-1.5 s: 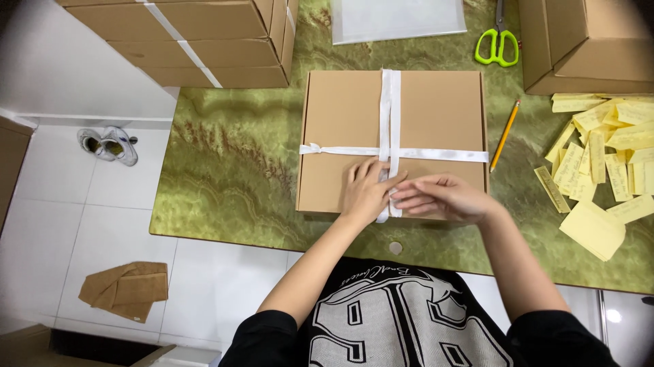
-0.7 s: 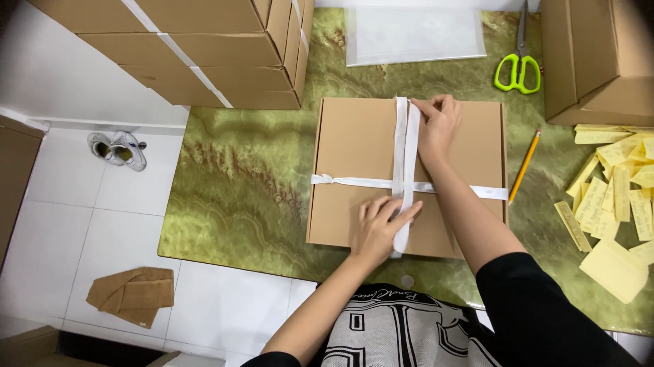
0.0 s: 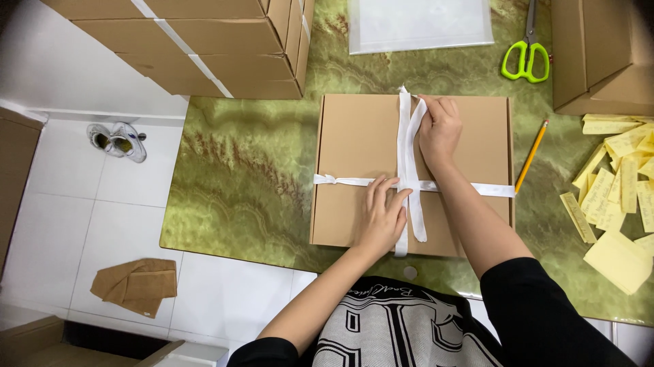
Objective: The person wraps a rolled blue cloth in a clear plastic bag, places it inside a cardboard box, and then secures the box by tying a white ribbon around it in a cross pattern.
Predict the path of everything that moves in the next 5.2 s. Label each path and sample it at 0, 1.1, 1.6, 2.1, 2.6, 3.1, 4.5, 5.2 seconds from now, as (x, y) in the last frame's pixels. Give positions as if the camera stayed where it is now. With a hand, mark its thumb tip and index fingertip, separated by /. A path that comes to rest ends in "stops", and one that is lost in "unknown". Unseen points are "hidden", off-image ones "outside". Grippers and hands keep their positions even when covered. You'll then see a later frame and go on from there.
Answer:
white ribbon: (409, 171) (415, 188) (417, 195) (413, 192) (412, 190) (412, 189) (410, 188) (405, 182)
left hand: (401, 208)/(409, 191) (405, 217)/(403, 186) (407, 200)/(395, 188) (405, 193)/(397, 191) (404, 162)/(397, 157) (407, 123)/(398, 117) (405, 102)/(399, 106) (410, 107)/(397, 94)
right hand: (427, 104)/(418, 98) (435, 165)/(436, 151) (417, 225)/(418, 222) (412, 234)/(417, 231) (413, 234)/(425, 235) (417, 230)/(428, 236) (411, 237)/(421, 243) (436, 177)/(433, 176)

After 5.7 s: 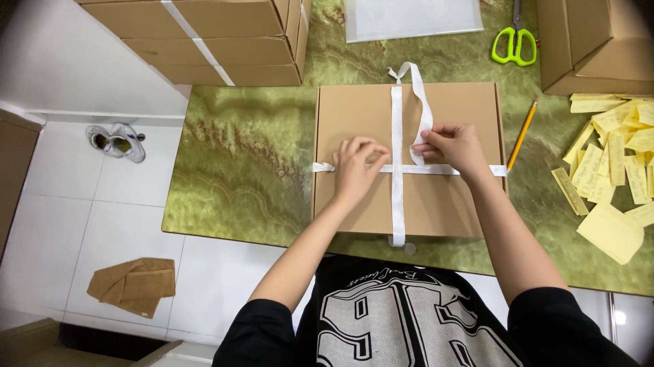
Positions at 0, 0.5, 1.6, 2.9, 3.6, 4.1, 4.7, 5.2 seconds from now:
white ribbon: (403, 155) (406, 156) (408, 157) (406, 170) (406, 184) (404, 181) (403, 170) (404, 180)
left hand: (389, 157)/(385, 154) (403, 168)/(404, 161) (405, 170)/(403, 165) (400, 215)/(396, 197) (391, 228)/(383, 204) (393, 202)/(385, 194) (400, 193)/(390, 193) (402, 227)/(396, 222)
right hand: (421, 134)/(421, 134) (436, 123)/(433, 125) (422, 133)/(422, 133) (407, 209)/(405, 206) (412, 239)/(410, 236) (425, 189)/(420, 190) (404, 147)/(406, 142) (414, 172)/(411, 170)

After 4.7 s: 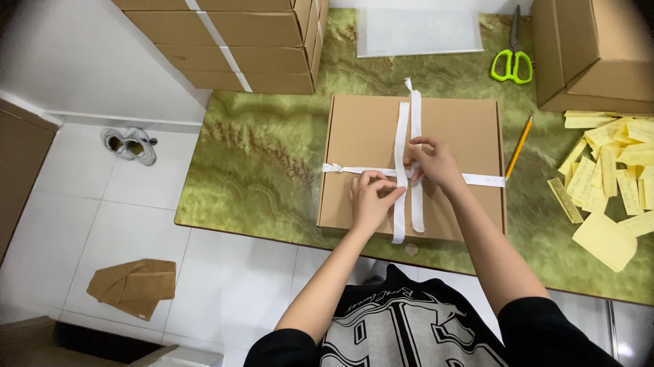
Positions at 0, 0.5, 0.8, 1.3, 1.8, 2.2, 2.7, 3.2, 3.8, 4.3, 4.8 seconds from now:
white ribbon: (408, 168) (408, 177) (406, 186) (407, 210) (406, 190) (408, 176) (408, 171) (408, 167) stops
left hand: (405, 189)/(395, 190) (406, 219)/(401, 215) (403, 251)/(398, 246) (387, 267)/(383, 255) (381, 212)/(381, 204) (403, 163)/(393, 146) (407, 131)/(400, 131) (417, 177)/(404, 178) (418, 191)/(411, 189) (422, 179)/(410, 176) (413, 183)/(411, 180)
right hand: (410, 147)/(411, 144) (418, 172)/(415, 170) (407, 207)/(402, 202) (407, 244)/(399, 237) (404, 208)/(399, 206) (409, 188)/(406, 189) (403, 158)/(406, 151) (404, 133)/(407, 133) (410, 129)/(412, 131) (410, 129)/(412, 131) (406, 124)/(410, 127)

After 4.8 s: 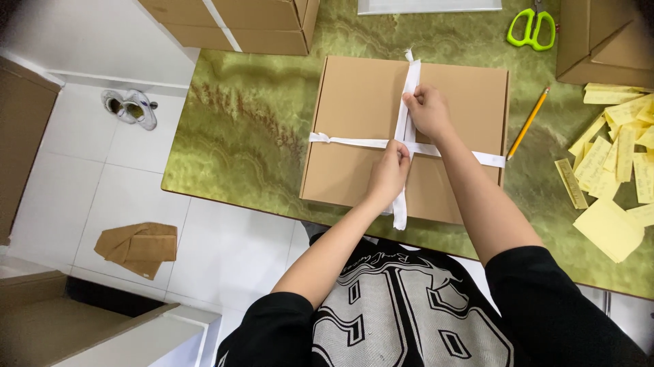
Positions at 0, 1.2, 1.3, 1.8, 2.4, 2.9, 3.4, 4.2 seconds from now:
flat brown cardboard box: (407, 140) (416, 147) (417, 147) (414, 149) (410, 150) (410, 150) (405, 155) (399, 157)
white ribbon: (404, 141) (417, 163) (417, 163) (411, 163) (407, 165) (406, 165) (398, 170) (392, 168)
left hand: (406, 160)/(405, 157) (396, 172)/(414, 166) (399, 171)/(414, 162) (398, 169)/(412, 167) (395, 169)/(410, 167) (393, 169)/(411, 168) (391, 174)/(382, 164) (392, 150)/(394, 162)
right hand: (407, 95)/(411, 99) (468, 160)/(456, 187) (464, 171)/(463, 197) (426, 179)/(439, 180) (420, 182)/(432, 180) (426, 163)/(432, 184) (430, 189)/(429, 196) (405, 166)/(404, 187)

